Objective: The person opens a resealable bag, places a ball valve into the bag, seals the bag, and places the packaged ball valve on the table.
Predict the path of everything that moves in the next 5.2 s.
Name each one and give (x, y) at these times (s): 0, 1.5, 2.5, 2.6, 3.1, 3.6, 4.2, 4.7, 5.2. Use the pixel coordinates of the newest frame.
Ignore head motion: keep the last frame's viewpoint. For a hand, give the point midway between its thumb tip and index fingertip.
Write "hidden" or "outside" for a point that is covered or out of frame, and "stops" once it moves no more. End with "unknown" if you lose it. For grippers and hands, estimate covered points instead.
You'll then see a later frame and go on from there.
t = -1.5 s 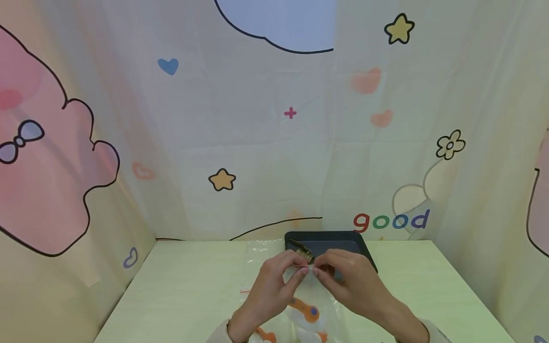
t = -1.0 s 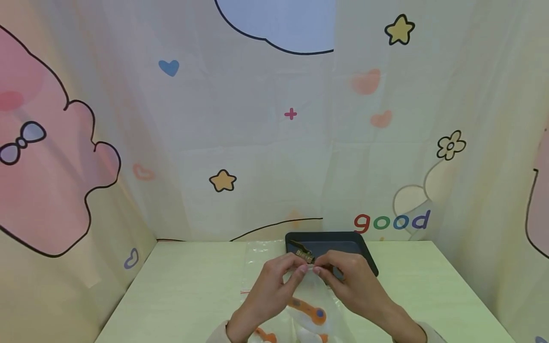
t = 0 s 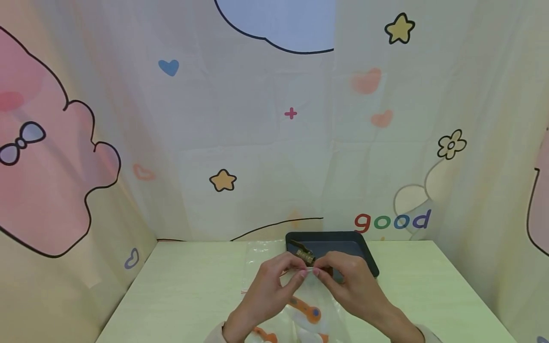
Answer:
left hand: (307, 266) (301, 269) (297, 272) (297, 272) (295, 272) (297, 272) (295, 274) stops
right hand: (311, 266) (317, 266) (318, 268) (318, 269) (318, 269) (318, 269) (319, 269) (320, 269) (324, 268)

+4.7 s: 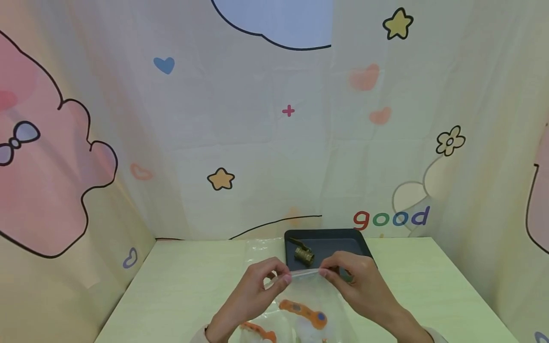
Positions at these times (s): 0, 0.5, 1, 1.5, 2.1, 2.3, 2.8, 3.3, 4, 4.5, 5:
left hand: (292, 272) (290, 272) (292, 273) (289, 274) (285, 273) (284, 274) (281, 274) (281, 277) (279, 279) (276, 276) (281, 271)
right hand: (318, 267) (322, 267) (322, 267) (321, 267) (322, 266) (324, 266) (325, 266) (327, 265) (328, 263) (331, 265) (343, 266)

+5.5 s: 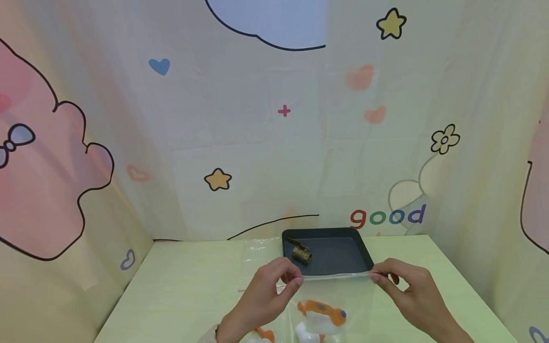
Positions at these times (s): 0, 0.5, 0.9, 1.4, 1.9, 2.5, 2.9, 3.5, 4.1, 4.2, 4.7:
clear zip bag containing a white valve with orange handle: hidden hidden (374, 334) (385, 338) (383, 324) (379, 319) (369, 312) stops
left hand: (303, 275) (331, 287) (347, 303) (348, 298) (343, 286) (337, 280) (326, 271) (294, 254) (270, 260) (270, 262) (268, 273)
right hand: (367, 271) (394, 277) (412, 290) (405, 286) (391, 270) (382, 270) (377, 261) (351, 249) (319, 272) (316, 277) (306, 295)

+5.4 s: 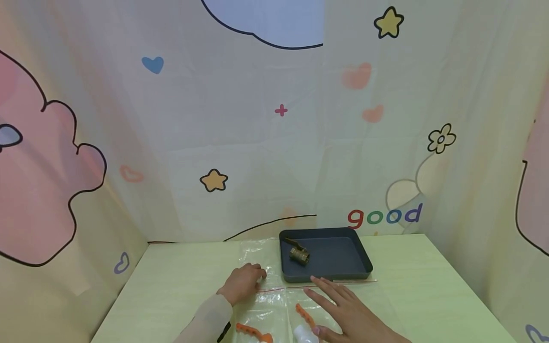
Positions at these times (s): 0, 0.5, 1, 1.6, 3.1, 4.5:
clear resealable bag with red strip: (260, 261) (257, 260) (254, 250) (265, 252) (306, 262) (301, 268)
left hand: (264, 276) (259, 264) (257, 242) (267, 234) (291, 252) (279, 256)
right hand: (305, 299) (307, 290) (308, 269) (307, 249) (305, 255) (312, 256)

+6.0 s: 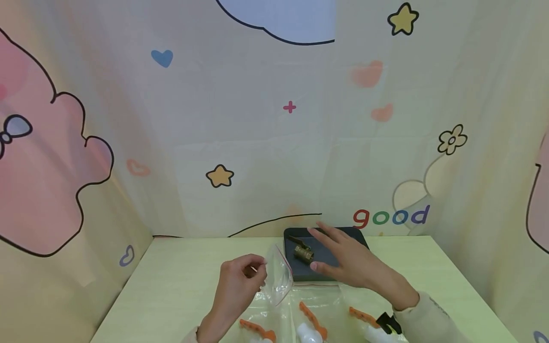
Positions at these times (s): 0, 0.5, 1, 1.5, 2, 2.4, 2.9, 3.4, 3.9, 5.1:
clear resealable bag with red strip: (277, 276) (273, 280) (274, 282) (274, 286) (275, 287) (275, 288) (273, 287) (272, 286) (272, 283) (284, 278)
brass ball valve with dark lever: (304, 252) (304, 252) (304, 252) (304, 252) (298, 250) (298, 253) (304, 255) (313, 256) (316, 252) (314, 279)
left hand: (268, 260) (266, 263) (267, 265) (268, 267) (269, 268) (269, 269) (268, 267) (267, 267) (267, 264) (280, 259)
right hand: (309, 243) (305, 237) (300, 236) (295, 244) (296, 249) (300, 254) (305, 254) (313, 254) (313, 243) (300, 250)

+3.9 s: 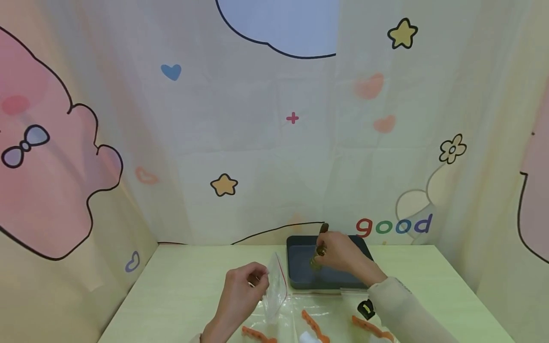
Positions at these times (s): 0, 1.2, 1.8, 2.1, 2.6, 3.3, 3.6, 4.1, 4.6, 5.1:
clear resealable bag with red strip: (274, 289) (287, 284) (285, 287) (283, 290) (282, 294) (269, 298) (266, 295) (266, 296) (274, 300) (280, 305)
brass ball valve with dark lever: (318, 255) (306, 259) (300, 274) (302, 274) (299, 282) (297, 281) (296, 280) (292, 282) (296, 285) (296, 289)
left hand: (270, 270) (282, 265) (286, 263) (287, 265) (286, 264) (287, 267) (287, 266) (282, 265) (282, 268) (289, 268)
right hand: (316, 250) (303, 255) (297, 269) (298, 269) (294, 278) (292, 277) (291, 275) (289, 275) (291, 277) (290, 284)

